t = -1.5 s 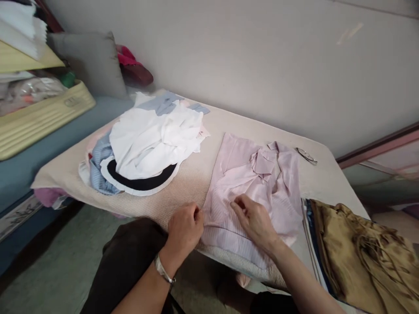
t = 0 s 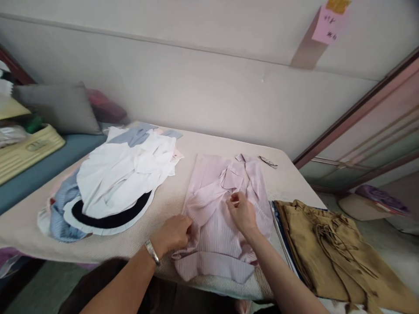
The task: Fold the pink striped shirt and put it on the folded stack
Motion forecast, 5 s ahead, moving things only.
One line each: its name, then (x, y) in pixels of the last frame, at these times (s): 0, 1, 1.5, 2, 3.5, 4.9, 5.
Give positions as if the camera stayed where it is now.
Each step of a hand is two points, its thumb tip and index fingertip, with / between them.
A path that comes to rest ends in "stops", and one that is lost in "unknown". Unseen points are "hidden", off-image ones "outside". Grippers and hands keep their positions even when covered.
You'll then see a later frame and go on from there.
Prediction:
pink striped shirt: (224, 218) (223, 214) (223, 216) (221, 211) (218, 207) (221, 212) (223, 212)
left hand: (185, 235)/(188, 234) (188, 243)/(201, 222) (185, 245)/(192, 207) (189, 248)/(193, 205) (190, 247)/(192, 209) (193, 210)/(201, 205) (194, 210)/(200, 205)
right hand: (228, 199)/(230, 196) (251, 125)/(250, 120) (238, 123)/(234, 123) (224, 125)/(221, 123) (195, 155)/(195, 152) (216, 178)/(219, 181) (215, 177)/(220, 177)

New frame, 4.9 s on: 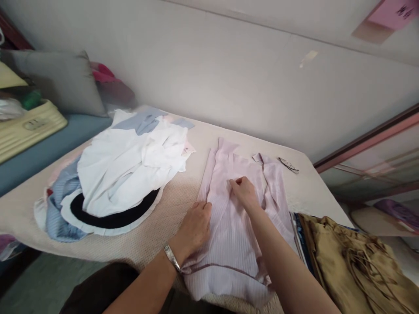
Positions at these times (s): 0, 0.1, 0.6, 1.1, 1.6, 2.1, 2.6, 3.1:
pink striped shirt: (237, 222) (238, 222) (234, 216) (239, 219) (242, 213) (245, 214) (245, 222) (247, 221)
left hand: (206, 217)/(215, 211) (207, 218)/(214, 211) (206, 224)/(214, 210) (203, 213)/(211, 212) (197, 209)/(205, 207) (198, 212)/(205, 216) (197, 206)/(200, 205) (213, 215)/(208, 197)
right hand: (232, 181)/(235, 184) (231, 179)/(235, 179) (218, 150)/(223, 150) (215, 163)/(216, 161) (206, 264)/(195, 258) (194, 281)/(185, 271) (184, 295)/(176, 267) (177, 312)/(178, 269)

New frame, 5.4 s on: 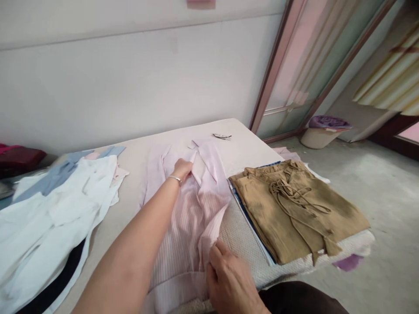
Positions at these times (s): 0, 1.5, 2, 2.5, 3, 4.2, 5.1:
pink striped shirt: (187, 209) (195, 199) (165, 207) (162, 223) (166, 227) (166, 230) (172, 233)
left hand: (192, 166)/(192, 165) (207, 150)/(202, 147) (163, 125)/(162, 121) (125, 171)/(120, 168) (187, 182)/(181, 189) (190, 207)/(188, 199) (197, 205)/(197, 198)

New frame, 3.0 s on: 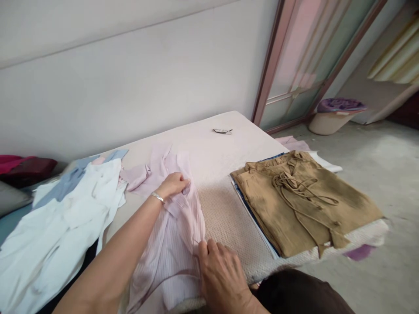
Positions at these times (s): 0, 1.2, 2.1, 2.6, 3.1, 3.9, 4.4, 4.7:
pink striped shirt: (170, 225) (170, 228) (176, 230) (176, 230) (176, 224) (182, 216) (181, 218) (182, 220)
left hand: (189, 180)/(183, 187) (192, 205)/(190, 197) (199, 203)/(199, 196) (199, 202)/(197, 195) (199, 189)/(195, 188) (186, 158)/(184, 154) (194, 193)/(192, 189) (192, 190)/(189, 192)
right hand: (213, 266)/(203, 257) (202, 262)/(206, 258) (216, 229)/(229, 230) (228, 254)/(228, 257) (223, 252)/(213, 239) (211, 252)/(205, 244) (215, 248)/(208, 242) (214, 247)/(209, 243)

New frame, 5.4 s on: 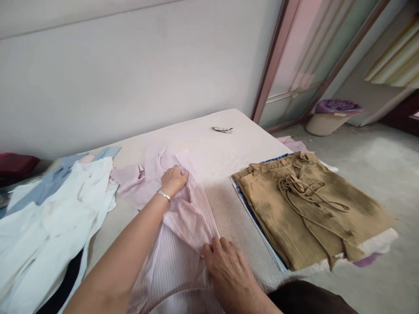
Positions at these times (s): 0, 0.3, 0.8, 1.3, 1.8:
pink striped shirt: (179, 222) (179, 221) (182, 219) (178, 226) (168, 228)
left hand: (186, 173)/(181, 175) (180, 161)/(177, 161) (182, 155)/(179, 156) (183, 194)/(184, 190) (177, 261)/(192, 242)
right hand: (214, 260)/(208, 256) (214, 260)/(209, 257) (214, 260)/(209, 257) (214, 259)/(210, 255) (211, 249)/(215, 247)

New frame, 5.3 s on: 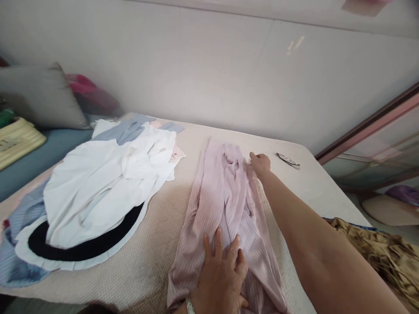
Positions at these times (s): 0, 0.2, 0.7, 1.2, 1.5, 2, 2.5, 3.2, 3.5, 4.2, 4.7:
pink striped shirt: (226, 214) (226, 213) (226, 214) (224, 220) (226, 222) (225, 223) (225, 220) (226, 221) (226, 223) (224, 209) (222, 218)
left hand: (249, 301)/(245, 255) (249, 298)/(245, 253) (252, 304)/(246, 253) (237, 284)/(238, 244) (232, 277)/(235, 243) (258, 299)/(265, 269) (263, 301)/(263, 267) (233, 268)/(253, 249) (241, 269)/(258, 250) (253, 267)/(256, 248) (252, 273)/(260, 252)

